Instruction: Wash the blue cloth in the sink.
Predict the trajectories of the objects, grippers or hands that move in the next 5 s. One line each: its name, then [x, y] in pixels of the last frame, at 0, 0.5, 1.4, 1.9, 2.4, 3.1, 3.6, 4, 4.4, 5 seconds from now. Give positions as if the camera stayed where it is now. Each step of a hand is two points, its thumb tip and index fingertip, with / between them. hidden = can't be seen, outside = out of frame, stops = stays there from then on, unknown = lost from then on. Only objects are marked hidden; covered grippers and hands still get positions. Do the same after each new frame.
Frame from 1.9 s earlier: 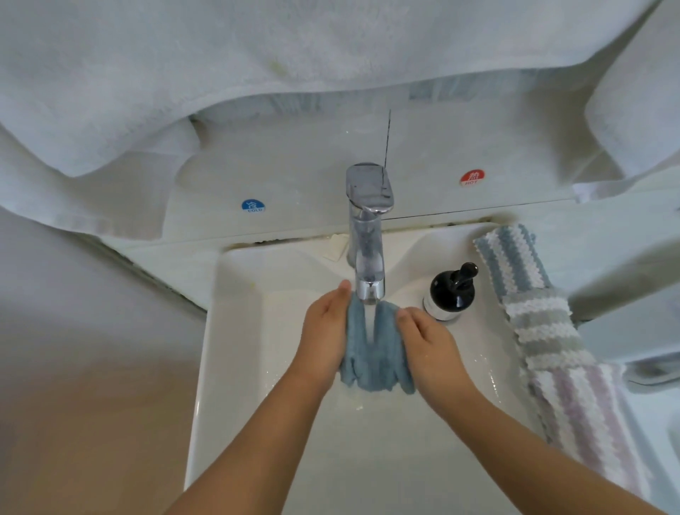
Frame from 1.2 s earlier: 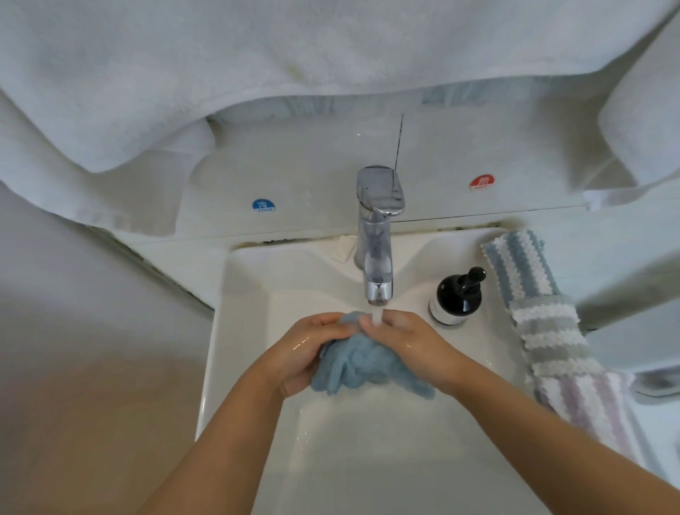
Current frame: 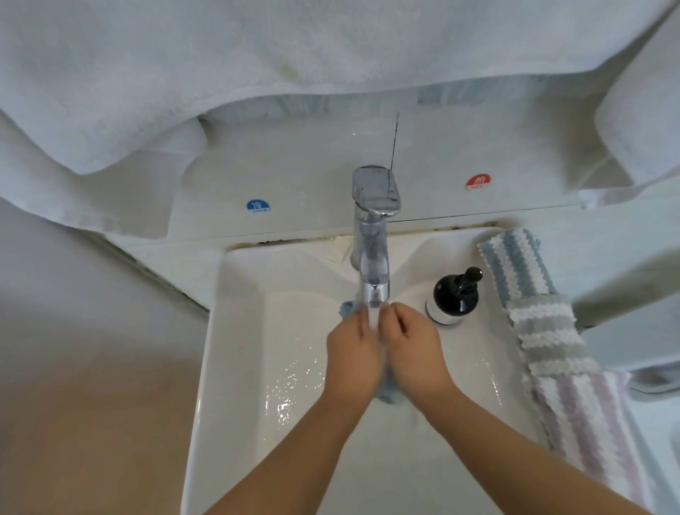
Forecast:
blue cloth: [382, 366] [367, 364] [385, 368] [377, 374] [370, 357] [365, 359] [367, 346] [369, 373] [378, 379] [372, 376]
left hand: [370, 299]/[379, 323] [351, 292]/[367, 311] [365, 299]/[379, 322] [357, 294]/[378, 324] [344, 300]/[360, 316] [379, 318]/[357, 340] [336, 299]/[338, 329] [356, 305]/[366, 328] [364, 310]/[377, 340] [360, 302]/[374, 328]
right hand: [384, 304]/[390, 336] [366, 312]/[372, 343] [383, 301]/[385, 326] [372, 310]/[380, 340] [388, 332]/[391, 364] [377, 305]/[363, 320] [398, 296]/[379, 313] [374, 305]/[370, 333] [378, 302]/[373, 325] [368, 316]/[373, 336]

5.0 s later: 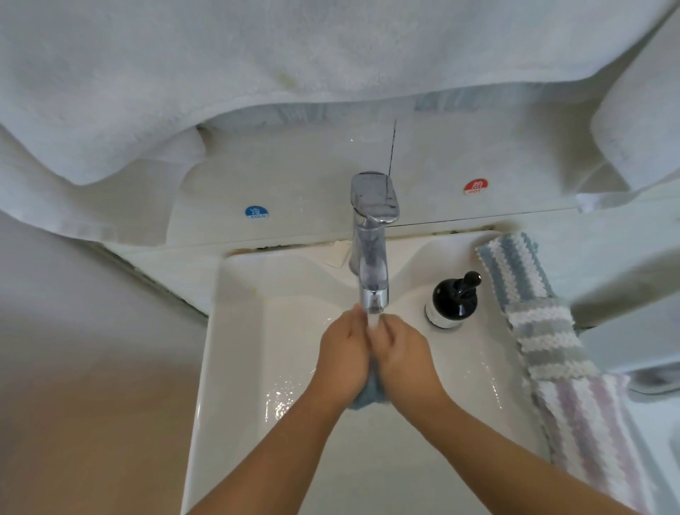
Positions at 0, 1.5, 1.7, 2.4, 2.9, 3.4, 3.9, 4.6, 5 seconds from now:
blue cloth: [372, 382] [364, 376] [374, 366] [351, 375] [358, 377] [357, 368] [380, 358] [378, 360] [370, 358]
chrome faucet handle: [374, 198] [374, 198] [374, 198] [374, 198] [373, 199] [376, 214] stops
left hand: [359, 308]/[374, 334] [350, 304]/[365, 337] [346, 311]/[354, 342] [348, 366]/[357, 326] [365, 383]/[365, 320] [366, 369]/[359, 305] [366, 366]/[366, 327] [359, 355]/[348, 320] [344, 338]/[352, 330]
right hand: [367, 322]/[373, 341] [363, 327]/[359, 359] [396, 319]/[382, 341] [398, 326]/[389, 311] [387, 203]/[379, 243] [415, 334]/[394, 373] [396, 323]/[382, 328] [401, 332]/[420, 312] [393, 347]/[388, 331]

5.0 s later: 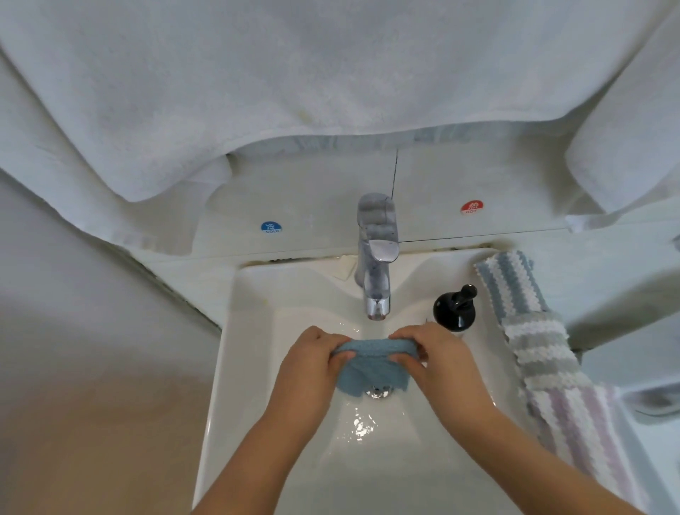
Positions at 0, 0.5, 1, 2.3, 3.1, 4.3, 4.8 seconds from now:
blue cloth: [373, 364] [380, 375] [377, 372] [380, 377] stops
left hand: [349, 344]/[356, 338] [360, 333]/[371, 347] [379, 414]/[381, 359] [394, 416]/[374, 400] [358, 398]/[362, 375] [389, 389]/[368, 389] [365, 377]/[366, 359]
right hand: [394, 354]/[390, 339] [392, 325]/[393, 337] [384, 388]/[374, 340] [401, 380]/[390, 361] [378, 406]/[404, 393] [394, 370]/[400, 375] [380, 402]/[392, 396]

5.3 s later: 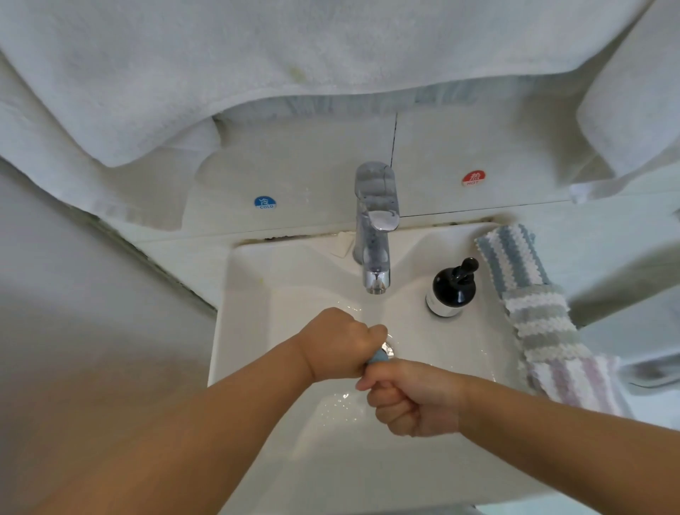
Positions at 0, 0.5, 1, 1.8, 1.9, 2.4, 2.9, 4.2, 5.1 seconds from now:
blue cloth: [378, 357] [381, 351] [379, 348] [403, 345] [413, 351] [485, 376] [547, 403] [555, 314] [540, 302]
left hand: [355, 376]/[355, 353] [361, 364]/[358, 345] [380, 366]/[366, 359] [387, 362]/[390, 343] [389, 368]/[398, 350] [497, 383]/[476, 357] [509, 343]/[518, 349] [538, 324]/[540, 282] [542, 339]/[529, 277]
right hand: [359, 388]/[396, 380] [370, 385]/[394, 369] [389, 348]/[385, 345] [438, 347]/[433, 326] [447, 356]/[441, 332] [499, 359]/[508, 337] [621, 377]/[604, 367] [577, 297]/[587, 290] [526, 315]/[566, 272]

